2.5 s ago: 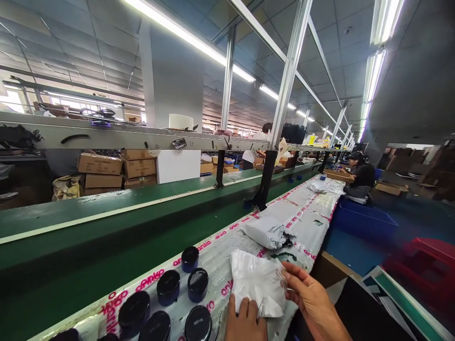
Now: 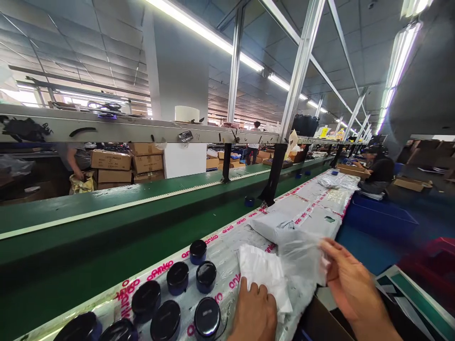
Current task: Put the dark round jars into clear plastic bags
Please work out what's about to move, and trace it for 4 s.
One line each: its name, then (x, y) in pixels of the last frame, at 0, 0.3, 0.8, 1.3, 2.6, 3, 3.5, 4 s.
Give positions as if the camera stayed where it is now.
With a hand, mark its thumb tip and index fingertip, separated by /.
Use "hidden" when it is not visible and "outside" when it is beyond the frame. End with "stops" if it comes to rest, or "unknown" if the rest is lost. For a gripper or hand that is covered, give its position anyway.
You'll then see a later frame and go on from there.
dark round jar: (207, 317) (207, 317) (207, 317) (207, 317) (207, 317) (207, 317) (207, 317) (206, 332)
clear plastic bag: (301, 258) (307, 265) (284, 275) (251, 287) (215, 301) (213, 309) (215, 311) (213, 318)
left hand: (271, 307)/(270, 300) (275, 321)/(271, 299) (256, 314)/(262, 307) (252, 293)/(248, 291) (180, 316)/(191, 322) (185, 319)/(192, 326) (189, 328)/(192, 331) (193, 322)/(193, 336)
right hand: (315, 245)/(316, 239) (324, 257)/(324, 250) (288, 259)/(292, 252) (251, 275)/(253, 268) (228, 312)/(219, 318) (232, 326)/(221, 335) unknown

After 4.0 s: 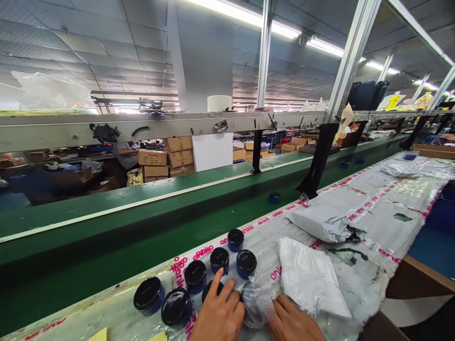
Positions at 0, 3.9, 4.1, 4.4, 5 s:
dark round jar: (255, 314) (265, 235) stops
clear plastic bag: (257, 302) (265, 232) stops
clear plastic bag: hidden (274, 297) (267, 284) (250, 250) (247, 244)

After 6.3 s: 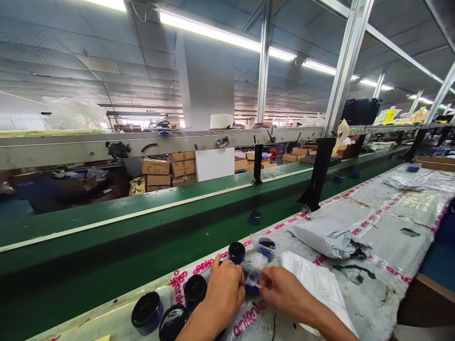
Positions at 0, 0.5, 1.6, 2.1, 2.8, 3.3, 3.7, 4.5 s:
dark round jar: (252, 283) (260, 276) (264, 277) (258, 262) (262, 265) stops
clear plastic bag: (253, 273) (259, 269) (264, 273) (259, 258) (264, 263) (259, 265) stops
clear plastic bag: hidden hidden hidden hidden hidden hidden (308, 288) (338, 293)
left hand: (237, 288)/(245, 289) (240, 272)/(247, 267) (236, 261)/(240, 260) (267, 280)/(257, 250) (259, 281)/(262, 256) (281, 317)/(281, 299) (296, 322)/(298, 297) (296, 305)/(296, 303)
right hand: (270, 291)/(265, 294) (274, 261)/(269, 262) (271, 270)/(267, 272) (266, 265)/(267, 260) (285, 254)/(282, 250) (304, 312)/(297, 313) (304, 302)/(305, 312) (353, 268)/(357, 270)

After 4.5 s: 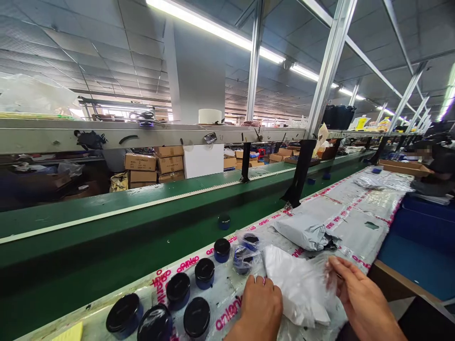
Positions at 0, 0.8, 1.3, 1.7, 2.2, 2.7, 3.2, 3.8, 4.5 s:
clear plastic bag: (311, 282) (316, 287) (312, 287) (244, 268) (215, 230) (215, 230) (219, 240) (222, 246) (221, 241)
left hand: (275, 297)/(276, 295) (312, 334)/(305, 304) (294, 298)/(285, 280) (253, 268)/(241, 269) (197, 242)/(200, 243) (210, 239)/(209, 239) (214, 254)/(211, 253) (214, 254)/(209, 253) (215, 249)/(209, 251)
right hand: (325, 259)/(328, 261) (319, 257)/(319, 257) (301, 261)/(303, 254) (240, 259)/(242, 250) (230, 229)/(228, 227) (224, 235)/(227, 236) (234, 249)/(232, 255) (231, 258)/(230, 265) (223, 246)/(227, 243)

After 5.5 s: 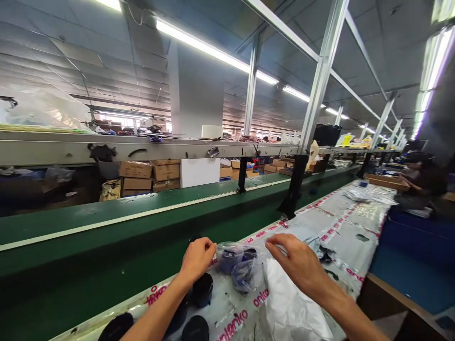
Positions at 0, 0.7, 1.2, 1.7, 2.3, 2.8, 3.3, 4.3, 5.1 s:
clear plastic bag: hidden hidden hidden hidden (291, 296) (331, 299) (365, 276) (213, 298) (179, 266)
left hand: (217, 242)/(214, 253) (256, 296)/(258, 304) (264, 333)/(266, 301) (263, 330)/(268, 301) (270, 320)/(276, 319) (268, 320)/(275, 316) (266, 330)/(271, 316) (214, 278)/(211, 280) (183, 258)/(180, 263)

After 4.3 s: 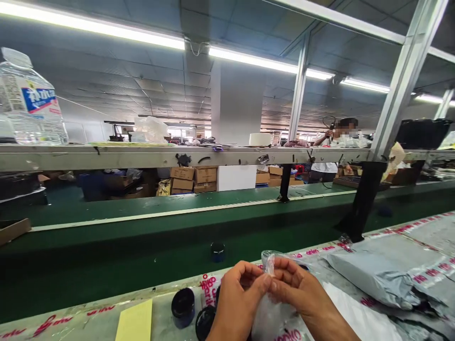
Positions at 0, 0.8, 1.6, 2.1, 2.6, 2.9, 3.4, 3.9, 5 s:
dark round jar: (249, 289) (249, 289) (249, 289) (249, 289) (249, 289) (249, 289) (249, 289) (251, 292) (255, 273)
clear plastic bag: (269, 294) (235, 257) (245, 252) (247, 258) (250, 265) (251, 266) (250, 274) (250, 284) (254, 267)
left hand: (270, 275)/(265, 278) (239, 250)/(234, 254) (232, 262)/(237, 262) (240, 267)/(237, 264) (234, 282)/(239, 282) (234, 286)/(239, 287) (240, 288)/(238, 292) (248, 296)/(240, 289) (241, 261)/(241, 265)
right hand: (268, 276)/(269, 265) (236, 256)/(240, 247) (259, 262)/(254, 266) (260, 269)/(256, 273) (264, 283)/(260, 286) (266, 288)/(264, 294) (264, 302)/(261, 304) (259, 307)/(260, 309) (273, 264)/(264, 267)

